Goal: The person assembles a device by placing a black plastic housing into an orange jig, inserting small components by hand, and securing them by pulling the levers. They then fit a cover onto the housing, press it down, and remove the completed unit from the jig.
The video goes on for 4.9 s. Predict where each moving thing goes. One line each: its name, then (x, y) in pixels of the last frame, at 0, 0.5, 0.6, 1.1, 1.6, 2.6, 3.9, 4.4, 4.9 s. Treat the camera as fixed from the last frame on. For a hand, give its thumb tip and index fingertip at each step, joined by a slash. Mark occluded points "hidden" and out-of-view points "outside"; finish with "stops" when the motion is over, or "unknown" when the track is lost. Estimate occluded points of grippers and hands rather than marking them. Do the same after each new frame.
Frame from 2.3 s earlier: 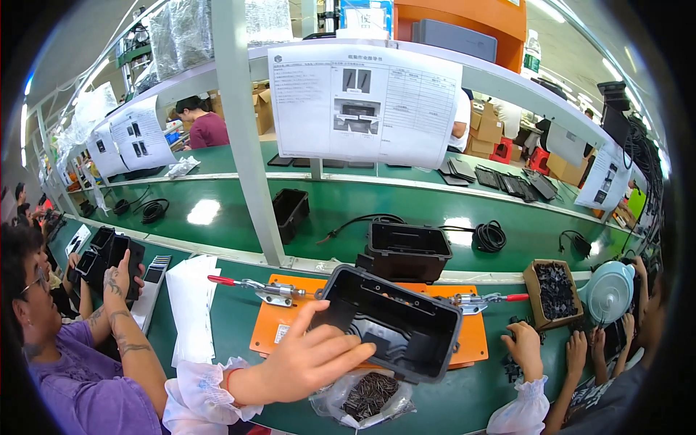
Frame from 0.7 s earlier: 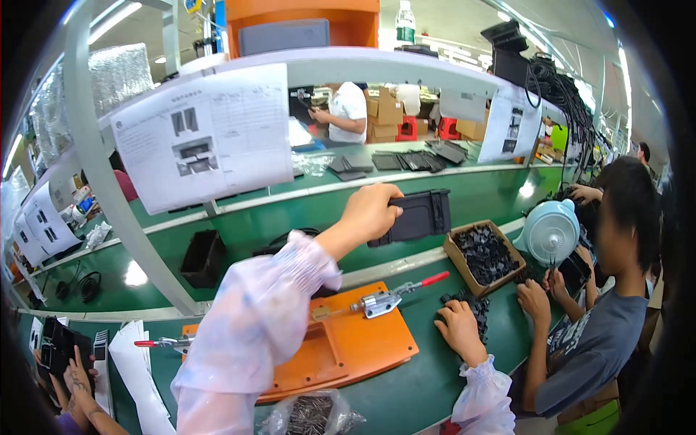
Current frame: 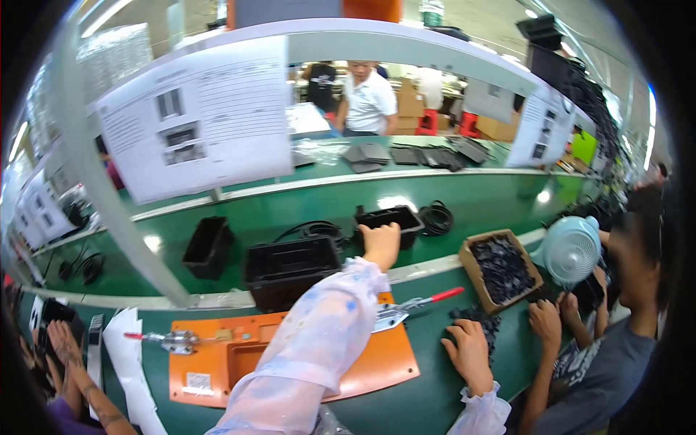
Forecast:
black plastic housing: (389, 225) (394, 220) (444, 217) stops
black plastic housing: (291, 269) (291, 269) (291, 269) (296, 271) (265, 287) (294, 362) (277, 362) stops
black plastic housing: (208, 247) (208, 247) (208, 247) (208, 247) (208, 247) (208, 247) (295, 255) (295, 262) (296, 268)
left hand: (390, 234)/(389, 231) (412, 245)/(411, 230) (422, 264)/(424, 248) (287, 310)/(290, 277) (234, 328)/(239, 300) (222, 272)/(228, 245) (283, 283)/(283, 273) (273, 283)/(275, 274) (270, 294)/(277, 267)
right hand: (445, 342)/(450, 329) (447, 343)/(452, 330) (449, 342)/(454, 329) (452, 336)/(454, 326) (461, 327)/(459, 318) (327, 392)/(324, 385) (291, 398)/(294, 388) (324, 398)/(319, 387) (449, 362)/(459, 354)

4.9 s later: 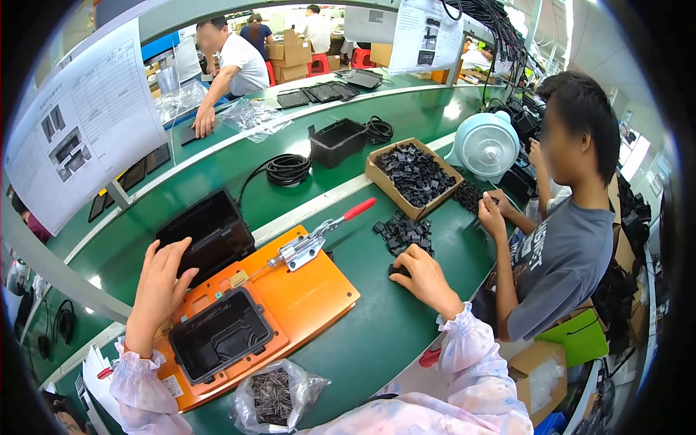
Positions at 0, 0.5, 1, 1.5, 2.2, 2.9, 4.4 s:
black plastic housing: (220, 335) (220, 335) (220, 335) (229, 334) (243, 339) stops
small black plastic latch: hidden hidden hidden hidden (188, 318) (180, 303) (185, 316)
left hand: (191, 270)/(187, 240) (154, 325)/(149, 311) (164, 336)/(159, 324) (218, 363)/(190, 330) (192, 333)/(175, 313) (158, 309)/(152, 302) (187, 343)/(185, 325)
right hand: (393, 279)/(400, 268) (412, 228)/(413, 224) (406, 235)/(408, 230) (353, 224)/(343, 228) (185, 313)/(183, 309) (184, 308)/(177, 299) (188, 311)/(185, 305)

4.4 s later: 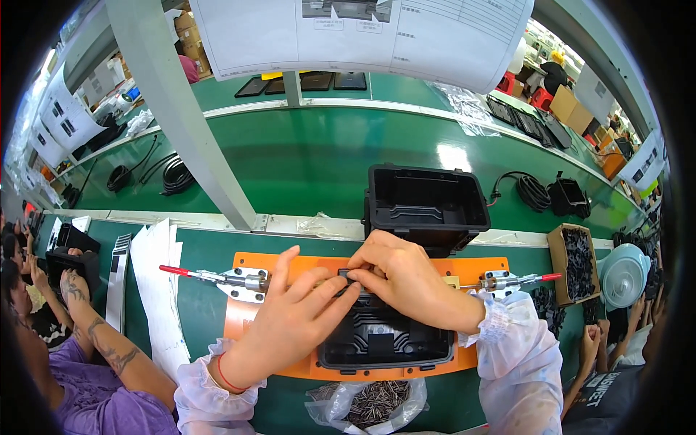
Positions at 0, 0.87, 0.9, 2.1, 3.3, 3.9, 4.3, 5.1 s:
small black plastic latch: hidden (435, 283) (438, 282) (455, 276) (429, 280) stops
left hand: (332, 307)/(346, 288) (315, 301)/(344, 283) (313, 298)/(343, 281) (369, 303)/(402, 289) (393, 306)/(410, 288) (387, 308)/(426, 292) (378, 294)/(407, 275) (249, 242)/(255, 223)
right hand: (354, 272)/(355, 263) (439, 278)/(429, 258) (440, 277)/(431, 258) (450, 281)/(443, 264) (427, 277)/(424, 267) (456, 284)/(453, 271) (362, 415)/(358, 403) (390, 414)/(380, 407)

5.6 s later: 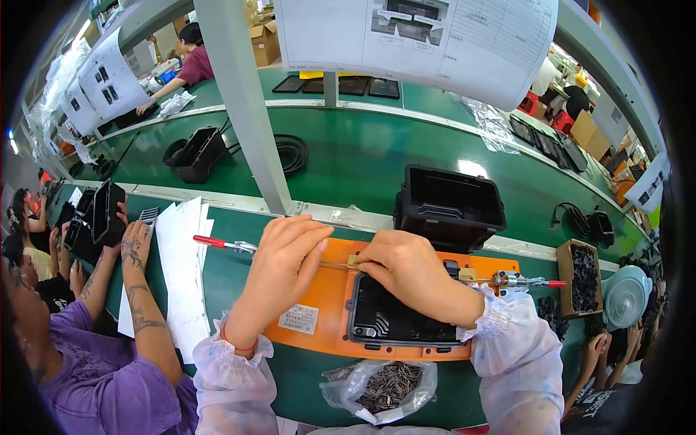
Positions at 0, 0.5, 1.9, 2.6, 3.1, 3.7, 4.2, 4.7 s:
red-handled toggle clamp lever: (554, 284) (554, 284) (548, 284) (534, 279) (517, 273) stops
red-handled toggle clamp lever: (211, 241) (211, 241) (211, 241) (211, 241) (207, 234) (201, 223) (321, 243) (272, 242)
left hand: (317, 247)/(327, 231) (330, 258)/(335, 244) (426, 301)/(444, 279) (432, 301)/(449, 282) (265, 214)/(249, 174) (171, 217)/(197, 208) (313, 252)/(319, 236) (289, 240)/(286, 217)
right hand: (363, 268)/(366, 264) (405, 261)/(403, 254) (569, 273)/(563, 271) (486, 268)/(490, 267) (416, 295)/(414, 287) (392, 298)/(396, 292) (394, 300)/(396, 294) (352, 291)/(349, 276)

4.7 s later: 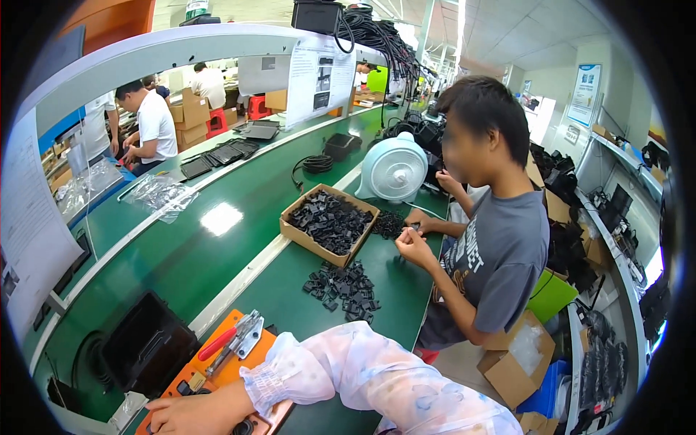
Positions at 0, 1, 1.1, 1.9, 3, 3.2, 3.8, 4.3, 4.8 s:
black plastic housing: (234, 427) (234, 427) (234, 427) (212, 429) (215, 426) (214, 427) (158, 329) (185, 247) (189, 261)
black plastic housing: (147, 343) (147, 343) (147, 343) (134, 353) (97, 400) (94, 405) (80, 419) outside outside
red-handled toggle clamp lever: (217, 344) (291, 267) (293, 270) (280, 282) stops
right hand: outside (297, 240)/(294, 248) (296, 246)/(294, 255) outside outside outside (195, 294)/(187, 295) (187, 237)/(182, 233) (199, 261)/(194, 259)

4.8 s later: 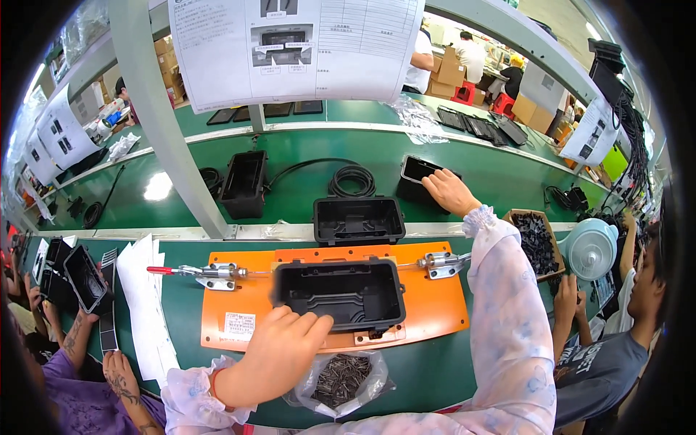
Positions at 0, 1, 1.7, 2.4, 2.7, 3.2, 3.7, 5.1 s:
black plastic housing: (424, 183) (466, 187) stops
small black plastic latch: hidden hidden hidden (490, 286) (361, 318) (338, 313) (272, 268) (298, 269)
small black plastic latch: hidden hidden hidden hidden hidden (369, 291) (392, 248) (375, 266)
left hand: (310, 342)/(322, 321) (309, 348)/(314, 325) (303, 343)/(305, 331) (308, 330)/(312, 315) (345, 311)/(370, 302) (332, 314)/(343, 289) (271, 271)/(278, 260) (299, 260)/(298, 254)
right hand: (430, 189)/(428, 185) (495, 295)/(495, 297) (487, 267)/(495, 268) (492, 278)/(493, 282) (371, 326)/(372, 315) (364, 296)/(365, 290) (392, 233)/(401, 246) (365, 258)/(372, 261)

